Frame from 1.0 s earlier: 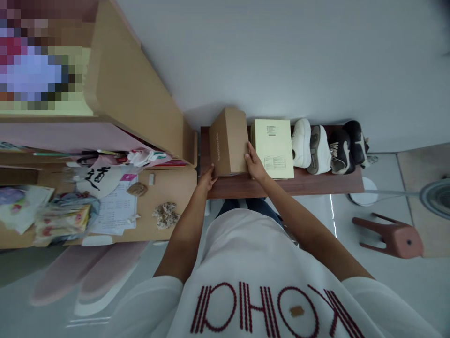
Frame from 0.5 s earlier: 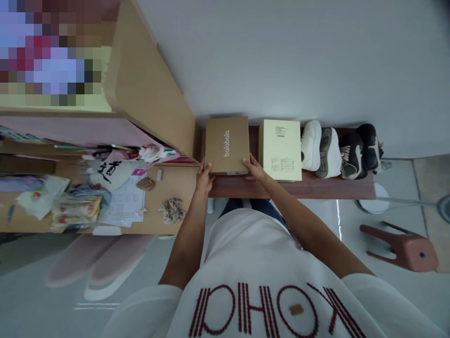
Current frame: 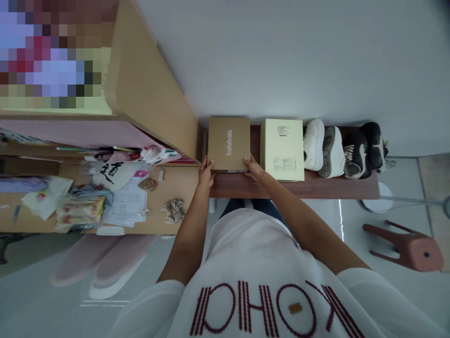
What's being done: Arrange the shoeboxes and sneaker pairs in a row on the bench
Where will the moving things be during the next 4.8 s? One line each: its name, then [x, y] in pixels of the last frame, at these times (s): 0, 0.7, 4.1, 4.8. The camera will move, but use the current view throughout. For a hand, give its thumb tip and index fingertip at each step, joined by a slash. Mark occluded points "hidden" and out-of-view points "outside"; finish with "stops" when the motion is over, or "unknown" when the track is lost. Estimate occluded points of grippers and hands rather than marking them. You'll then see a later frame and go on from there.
pale yellow shoebox: [283, 149] [283, 149] [282, 146] [273, 147]
left hand: [215, 159]/[208, 154] [228, 151]/[218, 142] [267, 168]/[259, 165] [265, 168]/[254, 161]
right hand: [243, 157]/[246, 149] [271, 156]/[274, 149] [298, 165]/[294, 157] [284, 165]/[280, 162]

